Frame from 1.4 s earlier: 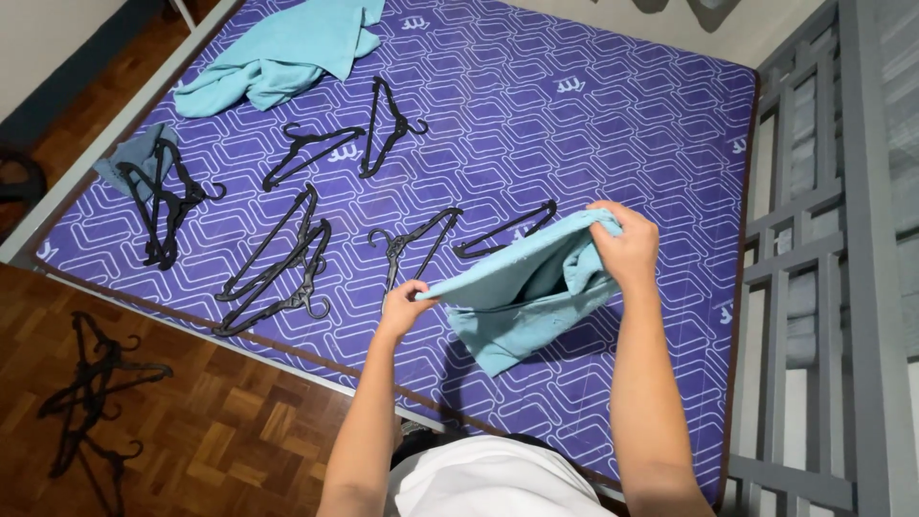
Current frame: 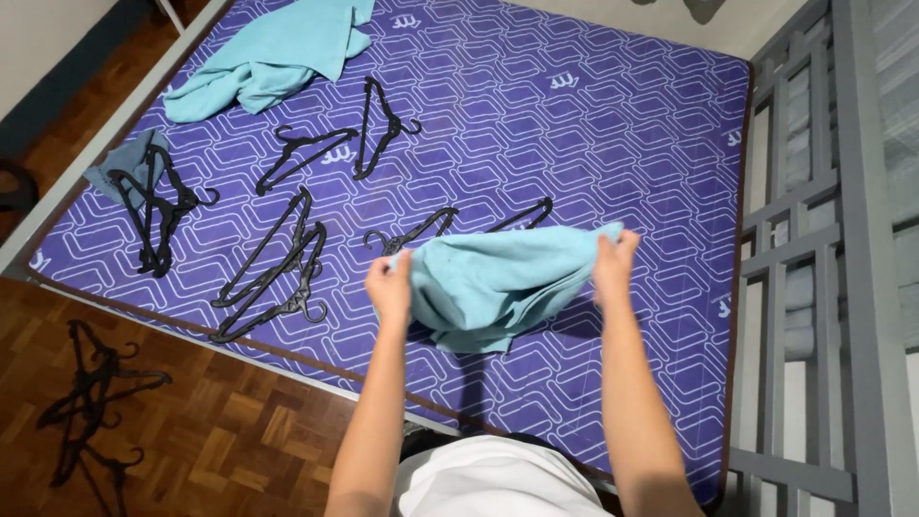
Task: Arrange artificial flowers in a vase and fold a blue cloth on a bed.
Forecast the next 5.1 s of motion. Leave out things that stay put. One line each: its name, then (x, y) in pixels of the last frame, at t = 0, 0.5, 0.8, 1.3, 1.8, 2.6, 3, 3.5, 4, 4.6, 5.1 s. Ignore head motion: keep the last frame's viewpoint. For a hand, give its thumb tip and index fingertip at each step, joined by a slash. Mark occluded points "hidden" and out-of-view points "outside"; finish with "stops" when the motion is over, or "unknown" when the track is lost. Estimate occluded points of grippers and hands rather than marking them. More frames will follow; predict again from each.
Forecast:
light blue towel: (500, 283) (454, 300) (454, 301) (448, 317) (445, 345) (479, 258) (543, 296) (516, 327) (522, 279) (574, 257) (512, 316)
left hand: (408, 256)/(400, 263) (473, 306)/(471, 303) (459, 324)/(452, 313) (450, 360)/(456, 371) (439, 365)/(430, 384) (353, 249)/(343, 249) (378, 277)/(358, 278) (404, 268)/(394, 256) (413, 220)/(409, 192) (408, 188)/(405, 164) (438, 277)/(441, 264)
right hand: (597, 238)/(610, 235) (478, 310)/(477, 308) (476, 328)/(460, 324) (438, 314)/(452, 299) (466, 335)/(469, 326) (620, 229)/(613, 203) (711, 250)/(698, 223) (660, 262)/(641, 255) (676, 227)/(676, 217) (777, 192)/(750, 168) (662, 371)/(617, 369)

